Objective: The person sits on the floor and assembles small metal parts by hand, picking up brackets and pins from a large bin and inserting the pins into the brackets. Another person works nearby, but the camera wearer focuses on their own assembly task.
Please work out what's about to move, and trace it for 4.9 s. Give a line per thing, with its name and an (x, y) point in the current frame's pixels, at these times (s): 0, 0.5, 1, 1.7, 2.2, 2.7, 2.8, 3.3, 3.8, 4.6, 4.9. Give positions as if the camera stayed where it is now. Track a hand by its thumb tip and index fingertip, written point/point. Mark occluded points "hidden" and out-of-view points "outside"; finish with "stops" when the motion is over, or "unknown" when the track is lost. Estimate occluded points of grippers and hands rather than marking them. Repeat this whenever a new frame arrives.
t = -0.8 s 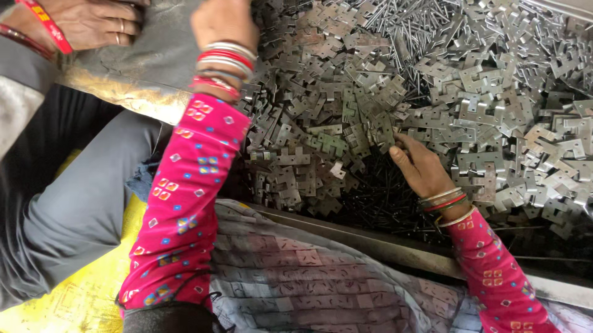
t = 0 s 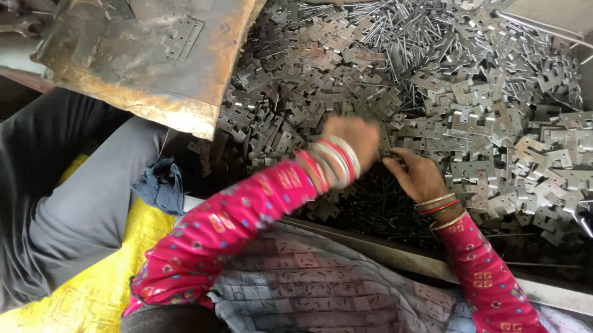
notched steel hinge bracket: hidden hidden hidden (432, 147) (438, 175) (399, 190) (376, 208) (410, 194) (454, 175) (421, 194) (411, 174)
notched steel hinge bracket: hidden hidden hidden hidden hidden hidden hidden hidden hidden (395, 142) (406, 170)
left hand: (368, 143)/(364, 143) (419, 261)/(395, 243) (422, 264)/(396, 240) (419, 265)/(391, 246) (358, 169)/(357, 169) (344, 177)/(342, 174) (348, 165)/(346, 164) (351, 157)/(348, 152) (355, 180)/(357, 173) (398, 143)/(400, 138) (401, 179)/(398, 167)
right hand: (388, 162)/(394, 150) (391, 159)/(401, 150) (449, 145)/(462, 136) (424, 174)/(420, 155) (441, 181)/(441, 172) (386, 197)/(392, 186) (369, 220)/(369, 206) (372, 215)/(377, 206) (436, 170)/(433, 170) (426, 176)/(416, 167) (427, 164)/(398, 166)

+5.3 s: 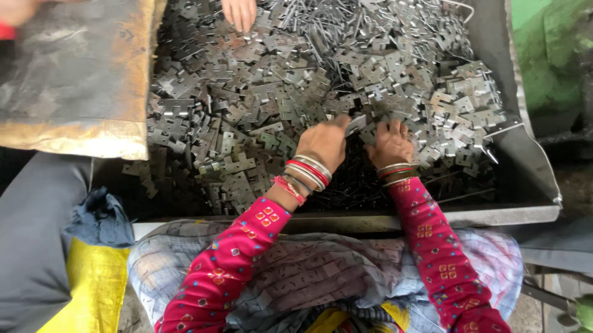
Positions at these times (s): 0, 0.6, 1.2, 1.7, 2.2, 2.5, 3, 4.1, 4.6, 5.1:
notched steel hinge bracket: (356, 124) (99, 30) (95, 67) (95, 67) (95, 67) hidden hidden hidden hidden hidden
notched steel hinge bracket: (352, 127) (92, 31) (81, 65) (81, 65) (81, 65) hidden hidden hidden hidden hidden
notched steel hinge bracket: hidden (379, 134) (386, 135) (347, 143) (328, 170) (363, 130) (353, 142) (357, 149) (255, 53) hidden
notched steel hinge bracket: hidden hidden hidden hidden hidden (333, 93) (338, 125) (355, 147) (251, 50) hidden
left hand: (340, 136)/(346, 122) (102, 56)/(96, 40) (301, 130)/(302, 126) (297, 145)/(296, 141) (319, 129)/(320, 121) (321, 85)/(324, 81) (342, 134)/(335, 124) (343, 156)/(350, 141) (231, 67)/(236, 57) (108, 33)/(80, 9)
right hand: (368, 150)/(382, 131) (369, 150)/(386, 131) (389, 127)/(383, 119) (344, 146)/(341, 146) (320, 177)/(324, 167) (359, 128)/(356, 128) (362, 128)/(343, 127) (374, 138)/(390, 130) (374, 137)/(388, 130) (375, 137)/(383, 130)

